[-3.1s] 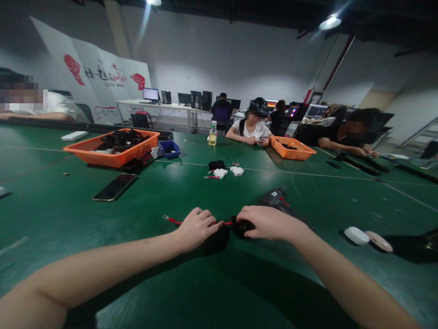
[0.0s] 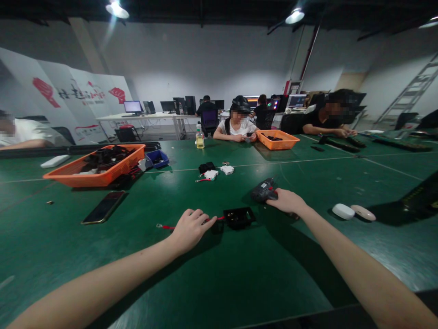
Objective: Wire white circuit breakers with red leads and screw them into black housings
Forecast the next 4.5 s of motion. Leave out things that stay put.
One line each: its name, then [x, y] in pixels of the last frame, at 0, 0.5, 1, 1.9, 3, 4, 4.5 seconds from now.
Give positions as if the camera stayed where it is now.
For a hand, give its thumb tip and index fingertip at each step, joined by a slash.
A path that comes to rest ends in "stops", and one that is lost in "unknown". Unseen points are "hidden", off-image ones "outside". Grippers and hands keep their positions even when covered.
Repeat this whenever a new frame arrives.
black and red cordless drill: [270, 192] [273, 183] [277, 198] [261, 205] stops
right hand: [267, 200]/[273, 197] [265, 182]/[266, 188] [270, 196]/[260, 207] [253, 207]/[247, 219] [252, 205]/[247, 213] stops

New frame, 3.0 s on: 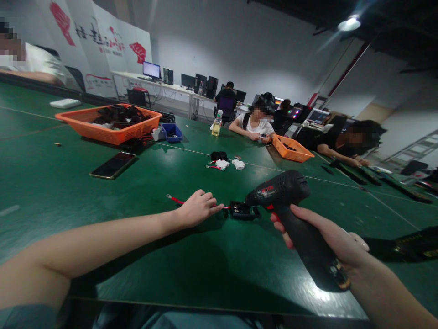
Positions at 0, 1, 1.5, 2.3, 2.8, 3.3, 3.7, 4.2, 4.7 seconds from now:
black and red cordless drill: [291, 208] [291, 209] [290, 209] [291, 210] [293, 210] [297, 210] [300, 194] [278, 194] [277, 196]
right hand: [284, 207]/[273, 213] [283, 207]/[272, 212] [283, 207]/[273, 214] [284, 207]/[274, 217] [285, 207]/[275, 218] [288, 208]/[277, 219] [288, 194]/[282, 196] [273, 199]/[281, 203] [271, 201]/[281, 204]

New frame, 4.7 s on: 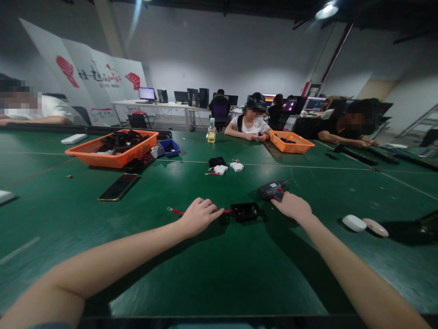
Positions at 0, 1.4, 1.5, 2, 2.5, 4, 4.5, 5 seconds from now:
left hand: [214, 215]/[224, 209] [215, 215]/[224, 210] [215, 215]/[224, 210] [215, 212]/[222, 207] [223, 262]/[216, 257] [224, 294]/[207, 286] stops
right hand: [272, 199]/[283, 200] [249, 221]/[245, 200] [250, 221]/[245, 201] [247, 221]/[243, 201] [240, 248]/[248, 249] [218, 300]/[233, 283] stops

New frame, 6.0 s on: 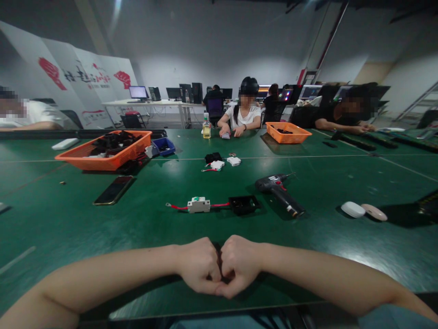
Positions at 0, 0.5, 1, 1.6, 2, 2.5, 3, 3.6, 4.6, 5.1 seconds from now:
black plastic housing: [243, 204] [243, 204] [243, 204] [243, 204] [243, 204] [246, 204] [245, 204] [244, 203] [211, 179] [181, 173]
white circuit breaker with red leads: [199, 206] [199, 206] [199, 206] [199, 206] [199, 206] [200, 203] [200, 203] [197, 203] [184, 197] [159, 205]
left hand: [224, 289]/[206, 282] [224, 290]/[206, 283] [224, 289]/[206, 282] [224, 288]/[206, 282] [224, 231]/[219, 233] [229, 211]/[236, 203] [230, 211]/[235, 202] [233, 214]/[236, 202] [207, 187]/[200, 187] [177, 179]/[170, 181]
right hand: [218, 294]/[233, 278] [219, 294]/[233, 278] [219, 294]/[234, 278] [219, 295]/[233, 279] [214, 289]/[233, 276] [216, 282]/[231, 277] stops

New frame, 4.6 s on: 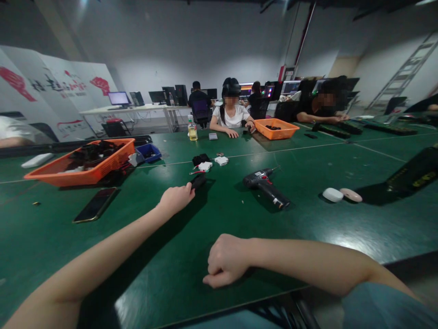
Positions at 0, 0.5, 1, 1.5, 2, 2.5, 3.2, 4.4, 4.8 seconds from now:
black plastic housing: [198, 181] [167, 179] [159, 180] stops
white circuit breaker with red leads: [172, 203] [147, 214] stops
short red lead wire: [197, 172] [197, 172] [197, 172] [197, 172] [197, 172] [197, 172] [194, 172] [197, 186] [211, 220]
left hand: [194, 190]/[188, 191] [163, 186]/[157, 188] [156, 186]/[151, 189] [155, 186]/[149, 189] [161, 182]/[152, 174] [163, 186]/[160, 175] stops
right hand: [206, 284]/[222, 276] [205, 284]/[224, 276] [205, 283]/[223, 275] [203, 282]/[224, 275] [204, 283]/[223, 275] [202, 262]/[219, 257] [193, 178]/[193, 174] [198, 187]/[199, 187] [214, 221]/[212, 219]

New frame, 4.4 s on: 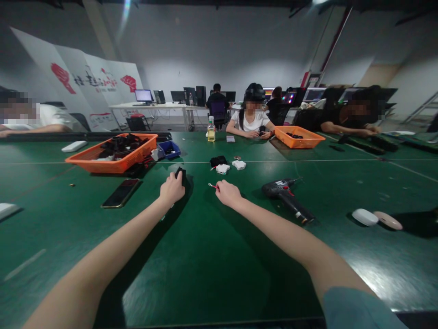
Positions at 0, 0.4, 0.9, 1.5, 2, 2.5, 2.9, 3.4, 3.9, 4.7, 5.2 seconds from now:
short red lead wire: [216, 187] [231, 225] stops
right hand: [217, 189]/[218, 189] [235, 226]/[232, 224] stops

